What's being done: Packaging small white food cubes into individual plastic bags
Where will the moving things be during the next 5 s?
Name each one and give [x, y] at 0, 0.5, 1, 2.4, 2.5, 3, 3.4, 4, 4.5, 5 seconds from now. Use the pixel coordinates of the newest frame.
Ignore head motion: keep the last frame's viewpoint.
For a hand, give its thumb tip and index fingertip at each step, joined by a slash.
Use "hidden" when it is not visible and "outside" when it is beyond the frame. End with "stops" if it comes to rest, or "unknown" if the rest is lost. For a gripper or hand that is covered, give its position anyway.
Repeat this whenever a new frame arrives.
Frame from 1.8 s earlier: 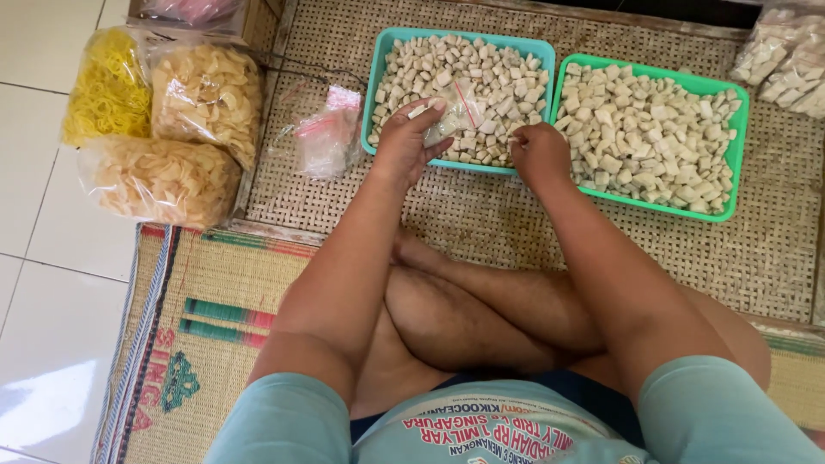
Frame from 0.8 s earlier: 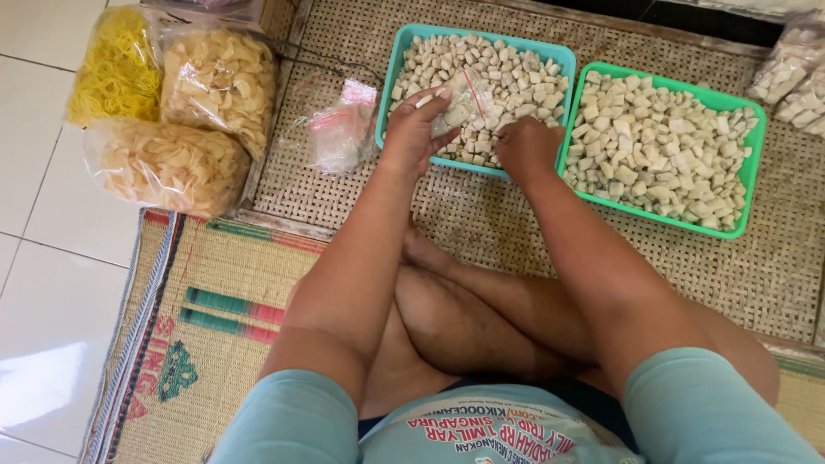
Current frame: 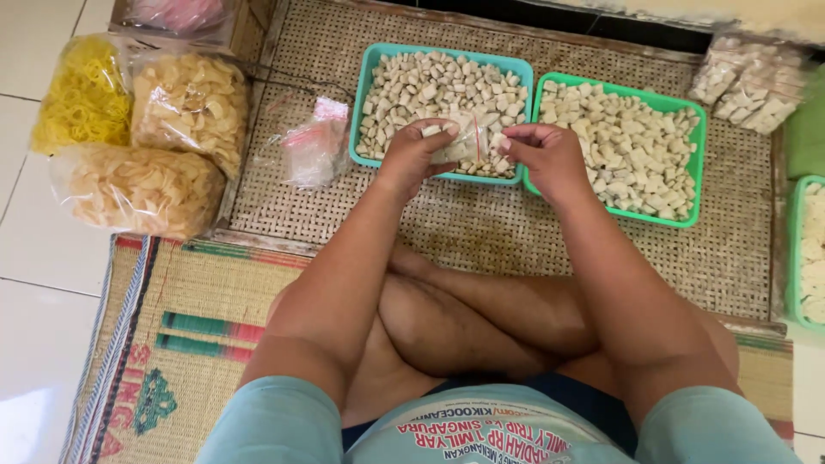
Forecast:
small zip bag filled with white cubes: [459, 139] [472, 154] [468, 158] [457, 145] [439, 127] [417, 108] [419, 107] [429, 112] [475, 148] [483, 168]
white food cube: [501, 143] [502, 156] [481, 167] hidden hidden hidden hidden hidden hidden hidden
white food cube: hidden hidden hidden hidden hidden hidden hidden [448, 140] [517, 144] [506, 158]
left hand: [457, 130]/[450, 123] [471, 146]/[466, 139] [471, 148]/[466, 141] [457, 136]/[454, 133] [437, 120]/[437, 117] [413, 102]/[413, 100] [412, 98]/[415, 98] [423, 102]/[412, 100] [474, 141]/[468, 136] [489, 160]/[483, 154]
right hand: [501, 146]/[505, 133] [501, 159]/[507, 147] [493, 178]/[494, 166] [507, 157]/[503, 138] [522, 142]/[518, 125] [477, 158]/[476, 153] [442, 152]/[441, 154] [449, 142]/[453, 142] [519, 146]/[526, 137] [501, 156]/[509, 148]

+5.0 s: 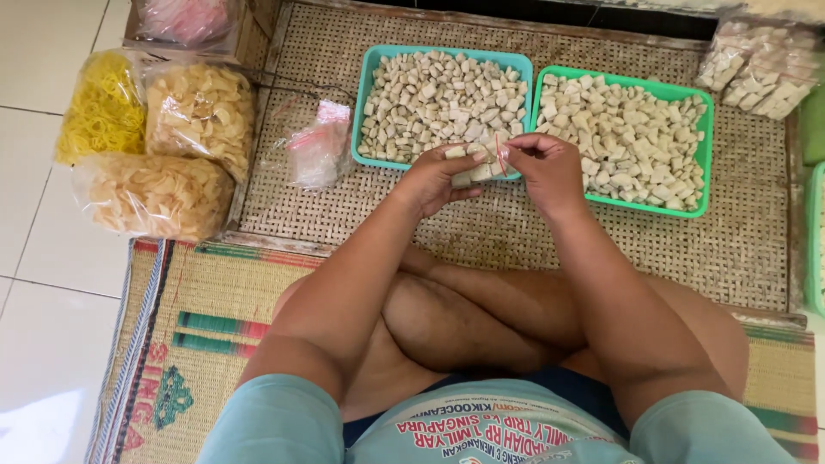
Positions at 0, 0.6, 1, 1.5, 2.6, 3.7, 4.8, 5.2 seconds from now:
small zip bag filled with white cubes: [480, 162] [480, 182] [481, 198] [480, 193] [483, 186] [778, 170] [759, 60] hidden
left hand: [485, 155]/[481, 149] [485, 163]/[482, 162] [489, 169]/[487, 165] [490, 168]/[485, 161] [487, 157]/[485, 154] [483, 219]/[465, 231] [486, 217]/[472, 222] [492, 214]/[478, 215]
right hand: [496, 150]/[505, 142] [501, 166]/[499, 153] [497, 176]/[492, 168] [503, 175]/[502, 177] [494, 164]/[496, 158] [807, 151]/[811, 151] [753, 58]/[760, 45] [759, 88]/[759, 76]

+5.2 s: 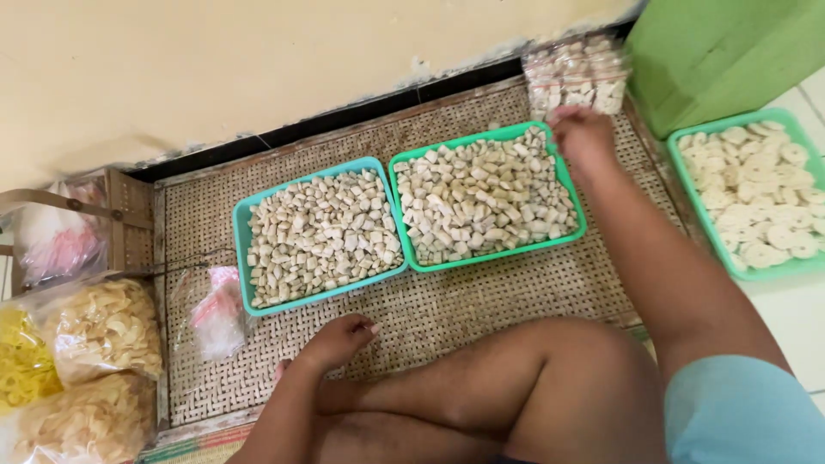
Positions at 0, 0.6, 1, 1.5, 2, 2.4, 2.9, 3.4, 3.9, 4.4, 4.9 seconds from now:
small clear zip bag with red strip: hidden hidden hidden hidden [219, 302] [204, 311] [149, 315] [335, 334] [365, 340] [368, 350] [364, 356]
left hand: [378, 328]/[374, 327] [373, 350]/[377, 352] [204, 310]/[211, 315] [207, 301]/[202, 308] [212, 308]/[212, 314] [186, 325]/[183, 330] [157, 314]/[147, 315] [323, 316]/[322, 307] [377, 336]/[369, 317] [371, 335]/[369, 322] [369, 335]/[374, 333]
right hand: [559, 119]/[555, 109] [421, 306]/[424, 287] [418, 325]/[411, 307] [405, 336]/[401, 319] [399, 338]/[394, 326] [398, 344]/[390, 332] [405, 335]/[397, 322] [392, 289]/[386, 272] [371, 324]/[367, 319] [377, 335]/[375, 335] [382, 356]/[371, 341]

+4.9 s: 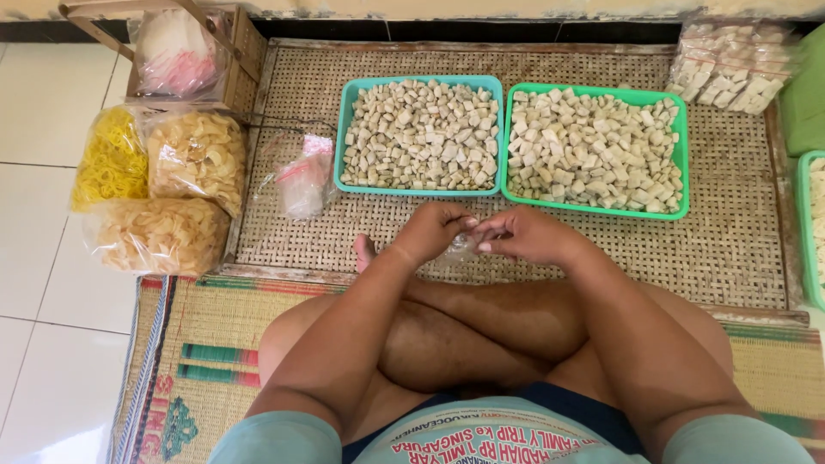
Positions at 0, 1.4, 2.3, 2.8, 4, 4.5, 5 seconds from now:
small clear zip bag with red strip: [462, 242] [450, 210] [425, 173] [457, 187] [468, 206] [462, 217] [466, 214]
white food cube: hidden hidden [448, 154] [481, 184] [474, 209] [456, 223] hidden
left hand: [475, 223]/[477, 225] [462, 230]/[450, 202] [435, 188]/[413, 171] [464, 208]/[447, 181] [465, 196]/[468, 199] [469, 199]/[472, 209] [465, 217]/[470, 206]
right hand: [480, 246]/[469, 232] [498, 196]/[487, 183] [451, 160]/[455, 151] [487, 187]/[491, 172] [487, 209]/[490, 199] [481, 228]/[469, 218] [486, 229]/[471, 221]

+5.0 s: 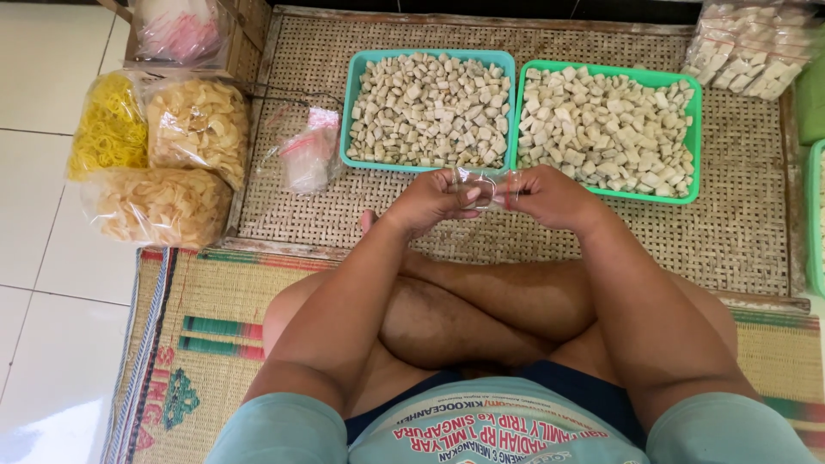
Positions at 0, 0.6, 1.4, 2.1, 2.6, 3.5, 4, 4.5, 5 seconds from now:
small clear zip bag with red strip: [478, 189] [459, 167] [375, 95] [363, 97] [443, 127] [479, 169] [475, 176] [472, 178] [409, 119]
white food cube: hidden hidden [369, 117] [355, 123] hidden hidden hidden [459, 186] [394, 139]
white food cube: hidden hidden hidden [417, 97] [498, 112] [487, 159] [464, 165] [455, 165] [381, 119]
left hand: [477, 192]/[481, 181] [443, 173]/[445, 160] [356, 98]/[362, 107] [313, 97]/[352, 104] [431, 137]/[434, 124] [470, 171]/[474, 161] [473, 175]/[475, 168] [461, 162]/[471, 167] [383, 115]/[394, 118]
right hand: [498, 204]/[483, 197] [495, 187]/[485, 172] [451, 118]/[455, 110] [422, 101]/[417, 94] [507, 121]/[508, 103] [496, 168]/[503, 161] [481, 180]/[480, 170] [484, 181]/[482, 162] [527, 132]/[526, 115]

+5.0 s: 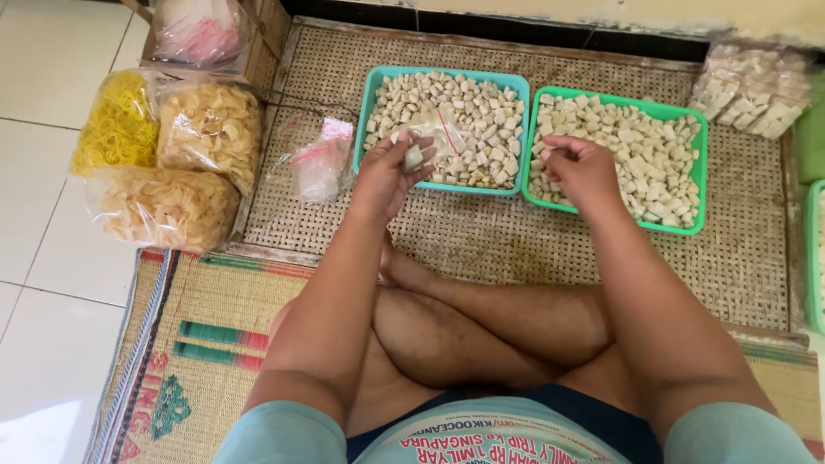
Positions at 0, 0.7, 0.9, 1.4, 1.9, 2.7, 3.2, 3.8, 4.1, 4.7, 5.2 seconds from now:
small clear zip bag with red strip: [429, 139] [429, 124] [430, 124] [451, 140] [482, 174] [485, 188] [487, 191] [494, 195] stops
white food cube: [414, 157] [415, 142] [417, 144] [437, 156] [461, 186] [468, 195] [468, 198] hidden hidden hidden hidden
white food cube: [402, 137] [407, 131] [408, 130] [428, 137] [457, 166] [467, 173] [469, 176] [476, 181] stops
white food cube: hidden hidden [506, 109] [524, 118] [522, 173] [495, 196] [489, 200] [492, 204] [493, 204] [503, 194] [501, 206]
left hand: [405, 134]/[414, 137] [401, 118]/[413, 125] [400, 119]/[414, 127] [434, 139]/[435, 141] [466, 169]/[470, 165] [475, 175]/[482, 175] [477, 177]/[484, 177] [482, 183]/[488, 183] stops
right hand: [546, 159]/[545, 142] [510, 112]/[514, 110] [510, 114]/[507, 112] [529, 119]/[529, 104] [524, 183]/[531, 166] [513, 200]/[510, 188] [510, 203]/[499, 193] [501, 212]/[502, 205] [508, 204]/[507, 197] [511, 198]/[508, 188] [510, 204]/[505, 196]

